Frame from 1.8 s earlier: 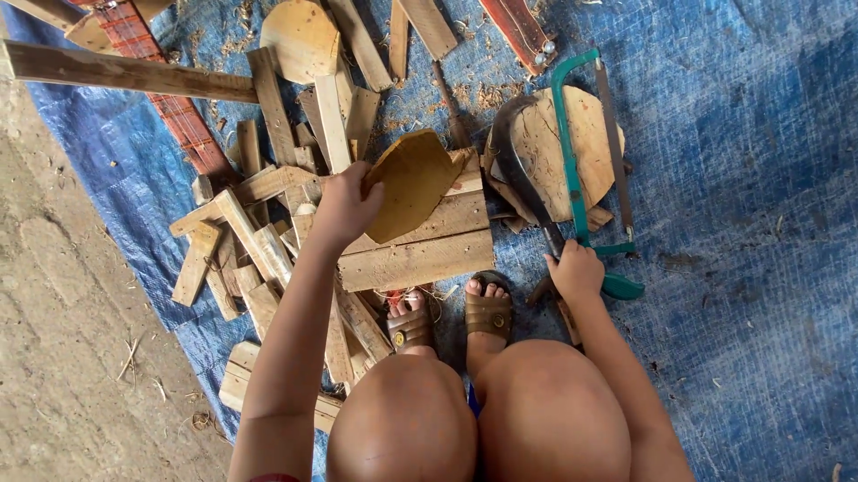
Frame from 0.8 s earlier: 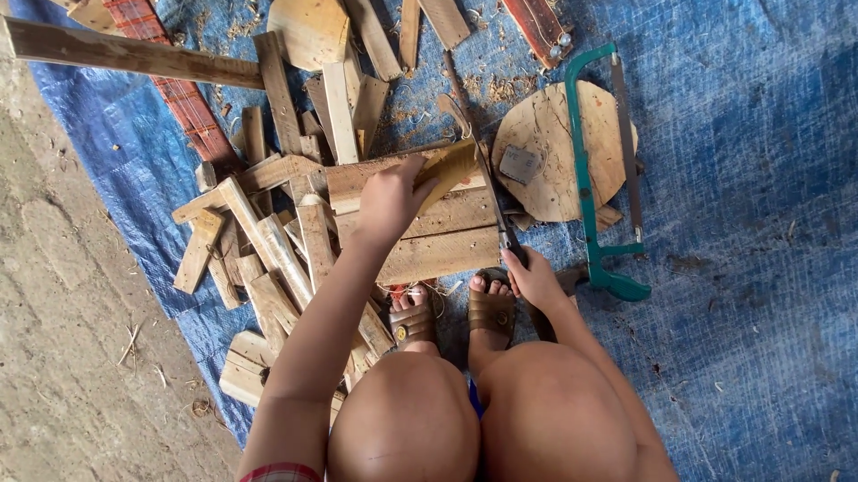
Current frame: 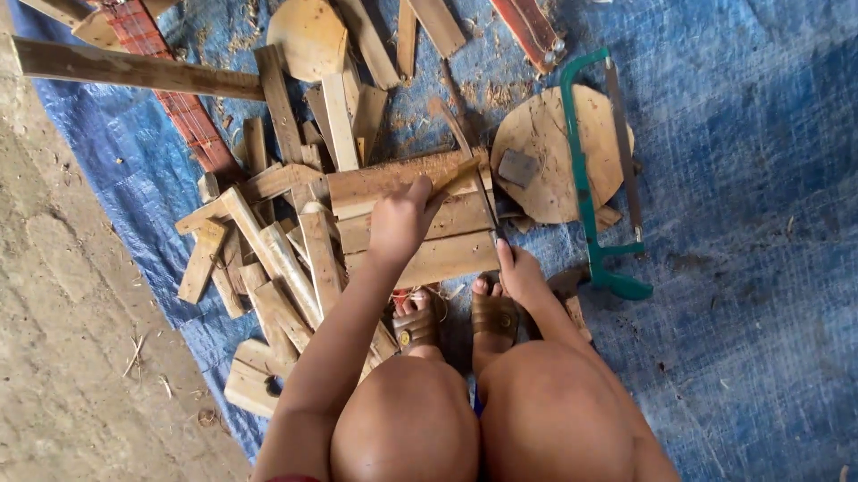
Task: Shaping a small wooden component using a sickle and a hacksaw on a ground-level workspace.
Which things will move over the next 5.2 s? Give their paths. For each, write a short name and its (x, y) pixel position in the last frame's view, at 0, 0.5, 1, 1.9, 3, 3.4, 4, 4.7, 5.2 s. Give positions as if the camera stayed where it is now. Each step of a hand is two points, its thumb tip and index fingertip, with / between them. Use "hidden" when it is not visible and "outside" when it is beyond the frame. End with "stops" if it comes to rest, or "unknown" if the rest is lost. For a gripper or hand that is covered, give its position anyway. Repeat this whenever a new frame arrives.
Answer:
yellow polygonal wooden piece: (445, 182) (441, 178) (442, 200) (444, 247) (408, 196) (410, 198) (425, 210) (424, 190) (434, 173)
long-handled sickle: (491, 214) (486, 214) (499, 215) (510, 217) (488, 210) (482, 212) (475, 216) (485, 198) (593, 147)
left hand: (444, 197)/(425, 198) (441, 193)/(423, 194) (436, 220)/(438, 208) (441, 254)/(391, 196) (405, 203)/(382, 196) (409, 205)/(385, 203) (421, 217)/(401, 217) (421, 215)/(406, 199) (423, 195)/(408, 189)
right hand: (497, 244)/(500, 270) (495, 235)/(492, 264) (515, 240)/(505, 272) (528, 246)/(515, 277) (508, 242)/(504, 283) (504, 246)/(500, 279) (496, 244)/(499, 277) (507, 241)/(500, 262) (590, 209)/(551, 241)

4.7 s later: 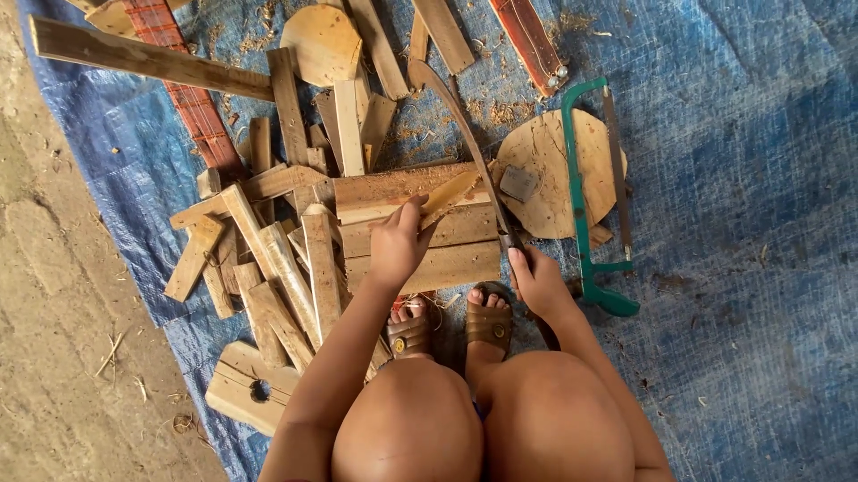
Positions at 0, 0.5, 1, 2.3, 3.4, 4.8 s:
yellow polygonal wooden piece: (442, 195) (449, 181) (449, 168) (433, 165) (434, 169) (450, 165)
long-handled sickle: (497, 208) (615, 163) (512, 184) (504, 211) (495, 209) (588, 151)
left hand: (437, 219)/(425, 202) (436, 201)/(422, 194) (429, 193)/(411, 192) (423, 188)/(402, 178) (427, 185)/(406, 177) (440, 187)/(419, 187)
right hand: (517, 249)/(508, 269) (610, 219)/(569, 248) (528, 230)/(515, 260) (524, 253)/(516, 290) (508, 238)/(507, 287) (576, 225)/(577, 230)

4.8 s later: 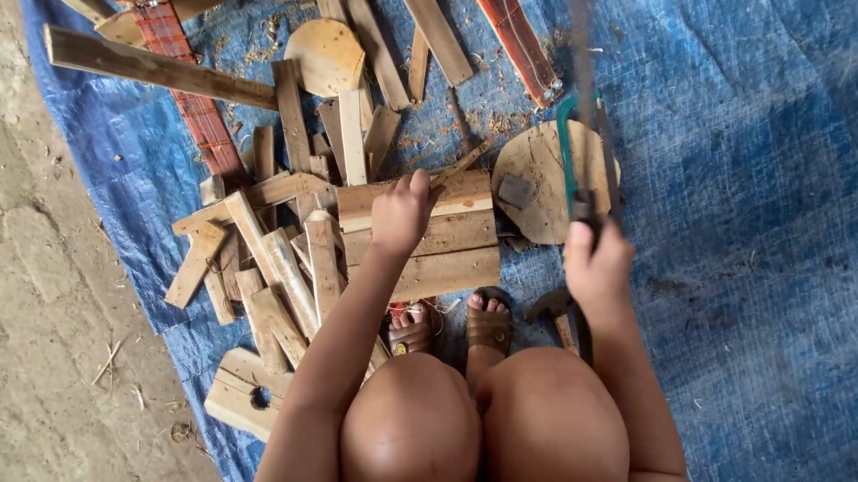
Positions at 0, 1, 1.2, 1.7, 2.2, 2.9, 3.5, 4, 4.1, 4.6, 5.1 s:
yellow polygonal wooden piece: (450, 170) (433, 229) (447, 244) (465, 239) (467, 236) (470, 238) (470, 237) (471, 235) (471, 236) (477, 204) (462, 205)
long-handled sickle: (585, 154) (528, 198) (531, 208) (563, 225) (534, 241) (542, 235) (527, 242) (529, 239) (528, 238) (539, 220) (526, 221)
left hand: (441, 192)/(421, 192) (428, 204)/(400, 198) (447, 209)/(422, 204) (484, 275)/(468, 205) (484, 274)/(459, 200) (484, 274)/(465, 199) (485, 272)/(465, 198) (477, 237)/(431, 187) (473, 239)/(431, 195) (475, 212)/(451, 177) (449, 215)/(434, 208)
right hand: (575, 225)/(577, 231) (539, 241)/(523, 262) (548, 252)/(530, 272) (568, 265)/(552, 288) (541, 269)/(529, 291) (555, 269)/(546, 285) (534, 267)/(530, 290) (538, 266)/(533, 289) (536, 266)/(532, 291) (547, 258)/(534, 280) (542, 257)/(530, 279)

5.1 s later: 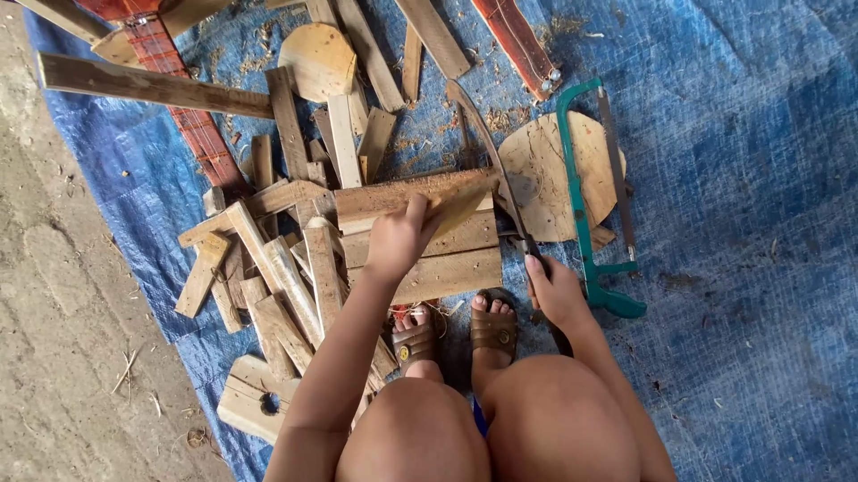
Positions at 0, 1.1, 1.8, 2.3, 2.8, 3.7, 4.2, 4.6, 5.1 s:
yellow polygonal wooden piece: (452, 208) (432, 233) (435, 234) (430, 236) (437, 217) (433, 214) (442, 200) (445, 206) (452, 200)
long-handled sickle: (517, 221) (525, 224) (529, 230) (533, 230) (510, 232) (492, 235) (500, 224) stops
left hand: (439, 218)/(423, 211) (429, 216)/(404, 209) (465, 308)/(457, 242) (431, 265)/(445, 243) (408, 242)/(410, 220) (422, 229)/(413, 219) (432, 219)/(425, 211) (441, 222)/(434, 219) (439, 221)/(429, 221)
right hand: (535, 258)/(524, 280) (542, 269)/(530, 291) (542, 273)/(534, 295) (547, 274)/(534, 295) (532, 268)/(523, 293) (515, 276)/(513, 296) (523, 265)/(517, 289) (512, 253)/(516, 285) (514, 249)/(519, 272)

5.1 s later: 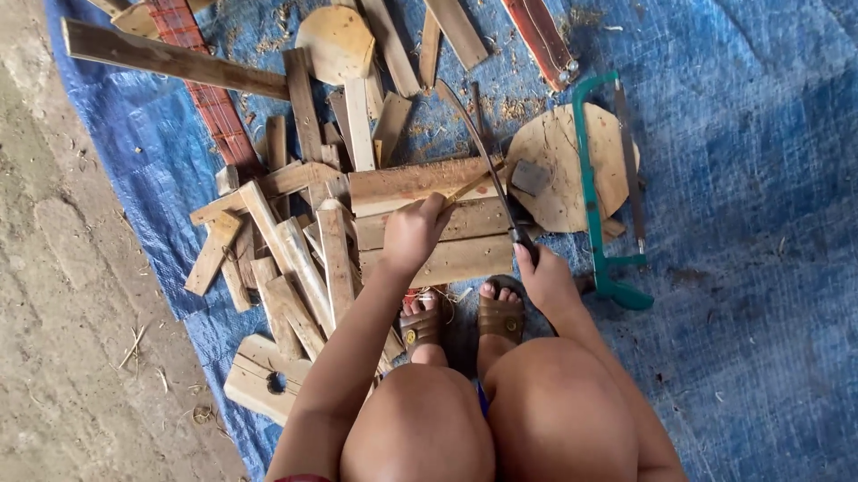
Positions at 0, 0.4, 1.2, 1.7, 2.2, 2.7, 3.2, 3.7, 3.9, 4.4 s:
long-handled sickle: (507, 212) (506, 199) (503, 204) (522, 188) (502, 204) (512, 183) (503, 214) (501, 199) (504, 198) (503, 219)
right hand: (525, 241)/(528, 264) (519, 239)/(527, 255) (518, 235)/(535, 243) (528, 229)/(521, 254) (511, 230)/(529, 237) (526, 226)/(515, 257) (515, 240)/(517, 272) (507, 232)/(530, 239) (516, 232)/(512, 257) (515, 245)/(519, 269)

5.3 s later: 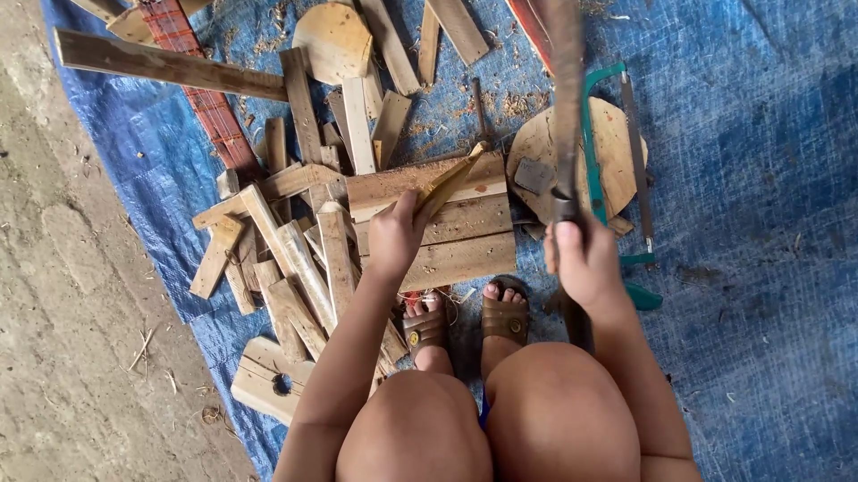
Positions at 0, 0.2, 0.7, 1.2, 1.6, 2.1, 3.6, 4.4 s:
yellow polygonal wooden piece: (444, 185) (447, 186) (447, 192) (452, 186) (452, 194) (451, 191) (432, 189) (426, 194)
long-handled sickle: (566, 167) (517, 218) (505, 215) (507, 194) (500, 215) stops
left hand: (437, 203)/(422, 198) (443, 208)/(426, 213) (443, 206)/(427, 211) (446, 209)/(431, 206) (448, 213)/(440, 214) (443, 213)/(429, 215) (427, 195)/(407, 189) (420, 183)/(386, 190)
right hand: (560, 219)/(546, 239) (517, 245)/(529, 261) (519, 245)/(529, 255) (516, 236)/(513, 254) (512, 248)/(513, 265) (511, 245)/(528, 253) (502, 235)/(499, 259) (511, 236)/(509, 265)

